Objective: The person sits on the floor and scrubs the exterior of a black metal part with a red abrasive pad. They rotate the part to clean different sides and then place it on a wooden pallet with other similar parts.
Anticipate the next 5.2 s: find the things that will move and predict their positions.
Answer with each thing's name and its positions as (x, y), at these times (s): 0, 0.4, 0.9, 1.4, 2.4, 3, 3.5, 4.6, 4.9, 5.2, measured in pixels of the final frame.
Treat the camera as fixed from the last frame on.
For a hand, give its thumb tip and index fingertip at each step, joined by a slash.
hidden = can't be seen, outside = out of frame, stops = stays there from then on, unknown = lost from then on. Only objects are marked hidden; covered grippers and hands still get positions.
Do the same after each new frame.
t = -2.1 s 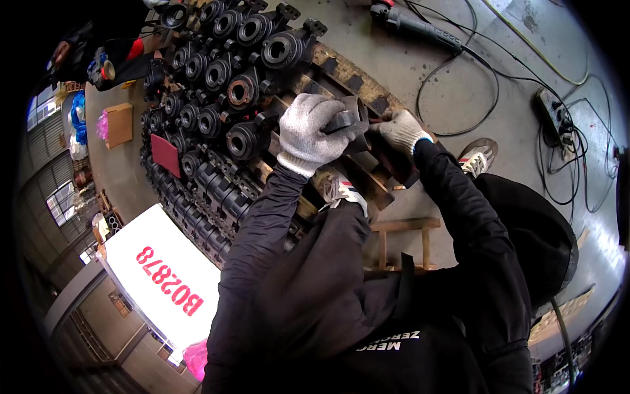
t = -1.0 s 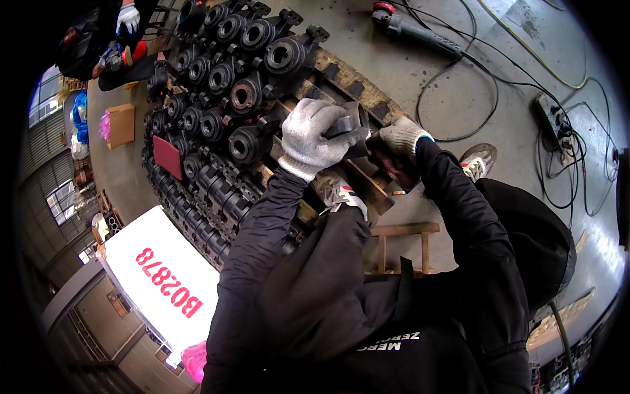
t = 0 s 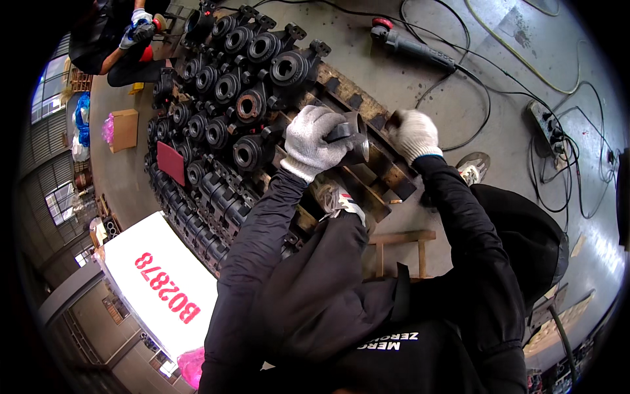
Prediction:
black metal bearing housing: (351, 139) (353, 138) (351, 136) (352, 138) (353, 138) (353, 135) (352, 133) (346, 125) stops
red abrasive pad: (393, 123) (400, 116) (376, 126) (391, 176) (390, 174) (366, 111) (414, 126) (367, 103) stops
left hand: (353, 138)/(341, 122) (357, 136)/(344, 119) (364, 136)/(344, 121) (356, 138)/(343, 122) (354, 138)/(342, 117) (354, 133)/(341, 114) (356, 117)/(339, 102) (344, 84)/(339, 90) (350, 80)/(345, 82) (348, 82)/(342, 83)
right hand: (391, 127)/(397, 118) (394, 117)/(401, 112) (366, 128)/(374, 124) (367, 152)/(376, 162) (366, 154)/(375, 158) (362, 110)/(368, 106) (406, 129)/(411, 122) (367, 108)/(367, 96) (369, 110)/(371, 97) (369, 113)/(366, 94)

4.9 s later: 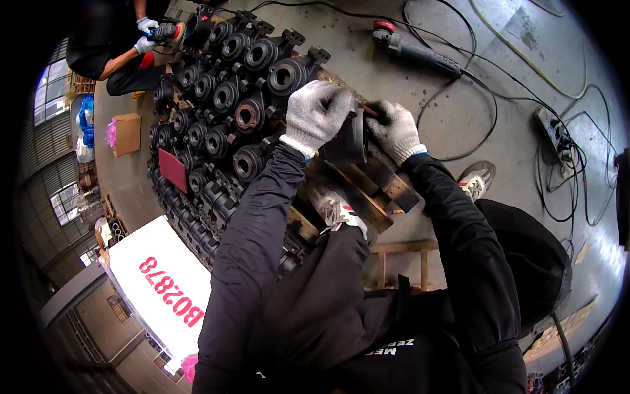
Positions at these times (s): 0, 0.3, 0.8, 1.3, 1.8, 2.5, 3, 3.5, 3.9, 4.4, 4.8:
black metal bearing housing: (345, 138) (342, 139) (347, 120) (341, 137) (341, 131) (340, 131) (340, 129) (342, 129) (339, 132) (328, 131) (317, 133)
red abrasive pad: (371, 112) (368, 112) (390, 155) (380, 154) (502, 170) (431, 272) (421, 277) (460, 194) (440, 159) (380, 130) (370, 116)
left hand: (348, 91)/(342, 93) (346, 93)/(340, 94) (369, 63)/(358, 70) (348, 100)/(343, 75) (369, 89)/(339, 84) (365, 89)/(338, 84) (364, 87)/(336, 79) (358, 94)/(334, 72) (355, 101)/(333, 93) (322, 96)/(310, 95) (296, 106)/(291, 107)
right hand: (369, 119)/(371, 105) (370, 123)/(366, 103) (381, 160)/(385, 147) (371, 162)/(370, 143) (482, 136)/(480, 112) (432, 298)/(432, 290) (429, 300)/(426, 293) (456, 149)/(454, 156) (432, 163)/(433, 149) (366, 151)/(374, 131) (358, 134)/(359, 119)

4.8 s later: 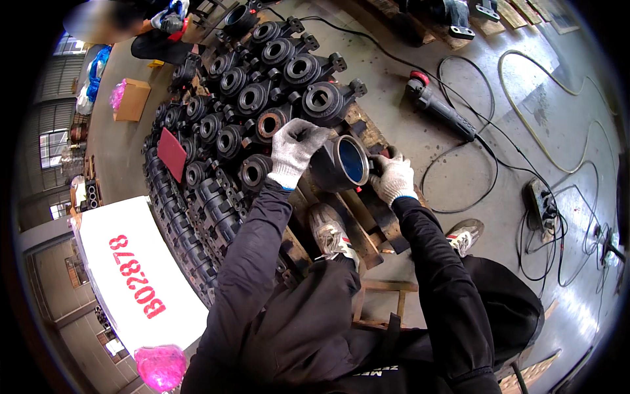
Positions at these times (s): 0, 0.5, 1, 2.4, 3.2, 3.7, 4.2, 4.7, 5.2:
black metal bearing housing: (339, 164) (367, 194) (355, 207) (356, 165) (358, 167) (357, 173) (358, 172) (352, 169) (325, 163)
red abrasive pad: (384, 158) (407, 241) (369, 274) (403, 214) (392, 217) (386, 206) (372, 216) (383, 212) (382, 204)
left hand: (326, 132)/(320, 130) (362, 150)/(357, 150) (320, 146)/(319, 144) (358, 197)/(358, 168) (365, 198)/(355, 173) (364, 200)/(354, 199) (362, 195)/(352, 197) (338, 177)/(333, 178) (295, 162)/(292, 175)
right hand: (369, 172)/(373, 158) (392, 231)/(399, 226) (369, 233)/(366, 244) (422, 201)/(415, 180) (395, 205)/(393, 197) (387, 195)/(390, 186) (399, 189)/(375, 194) (394, 194)/(396, 194) (389, 184)/(389, 179)

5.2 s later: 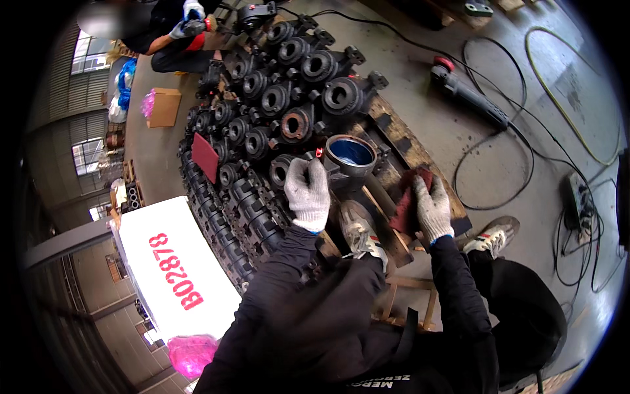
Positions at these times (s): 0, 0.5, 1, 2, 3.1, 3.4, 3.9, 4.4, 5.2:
black metal bearing housing: (348, 161) (343, 165) (358, 171) (380, 189) (380, 183) stops
red abrasive pad: (411, 200) (409, 202) (409, 206) (409, 231) (399, 233) (394, 228) (394, 232) (398, 228) (400, 236)
left hand: (316, 161)/(315, 174) (314, 167)/(314, 178) (347, 194)/(342, 194) (392, 234)/(382, 223) (391, 221)/(382, 213) (394, 212)/(380, 210) (394, 208)/(379, 208) (393, 207)/(378, 209) (393, 214)/(378, 213)
right hand: (417, 179)/(418, 173) (416, 185)/(414, 179) (412, 189)/(413, 180) (411, 208)/(407, 196) (412, 195)/(405, 192) (414, 195)/(404, 190) (409, 193)/(405, 191) (415, 190)/(405, 195) (402, 196)/(402, 209)

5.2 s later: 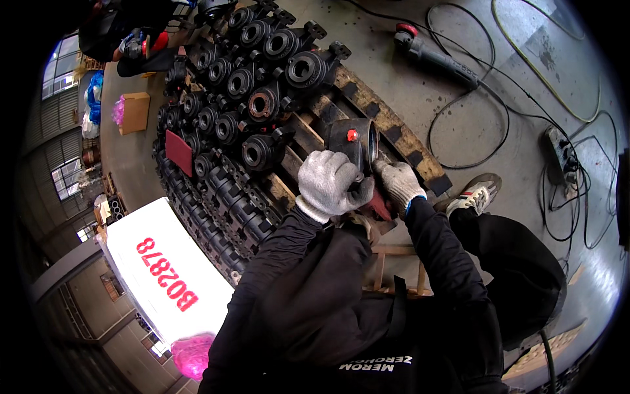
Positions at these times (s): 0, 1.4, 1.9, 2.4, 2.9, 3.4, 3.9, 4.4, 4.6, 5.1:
black metal bearing housing: (352, 145) (350, 135) (350, 126) (350, 121) (349, 130) (348, 141) (350, 131) (348, 126) (347, 125) (352, 122)
red abrasive pad: (379, 202) (383, 180) (390, 179) (380, 131) (393, 177) (384, 140) (396, 180) (385, 135) (383, 131) (390, 172)
left hand: (368, 178)/(352, 178) (371, 161)/(346, 164) (366, 145)/(345, 148) (367, 141)/(348, 145) (367, 150)/(346, 156) (371, 171)/(354, 175) (371, 158)/(349, 160) (369, 143)/(346, 151) (367, 141)/(346, 149) (366, 137)/(345, 144)
right hand: (376, 161)/(378, 175) (377, 141)/(389, 140) (377, 160)/(377, 157) (376, 128)/(385, 122) (376, 151)/(375, 160) (376, 134)/(387, 132) (384, 166)/(375, 158) (378, 130)/(386, 131) (377, 125)/(383, 124) (375, 150)/(379, 152)

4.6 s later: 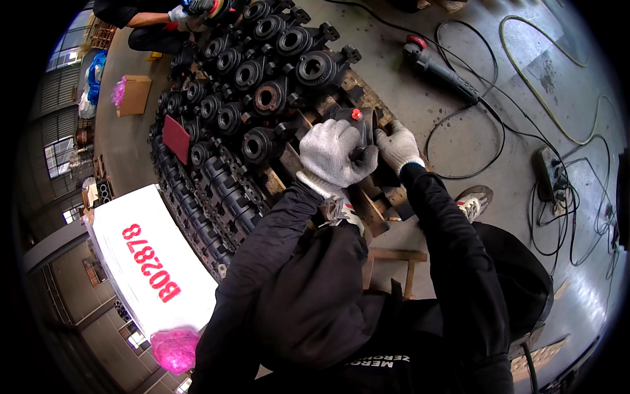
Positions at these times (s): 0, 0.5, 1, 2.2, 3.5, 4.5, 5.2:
black metal bearing housing: (355, 125) (361, 122) (357, 122) (353, 126) (365, 112) (345, 115) (377, 154)
red abrasive pad: (384, 136) (387, 176) (384, 134) (380, 122) (387, 127) (378, 138) (398, 220)
left hand: (373, 142)/(352, 148) (372, 138)/(352, 142) (373, 141)/(351, 146) (371, 149)/(351, 152) (376, 117)/(356, 124) (339, 108)/(323, 113) (384, 107)/(364, 107)
right hand: (379, 130)/(385, 130) (375, 154)/(378, 157) (378, 130)/(385, 128) (375, 120)/(383, 115) (385, 127)/(390, 124) (370, 147)/(375, 125) (391, 192)/(396, 187)

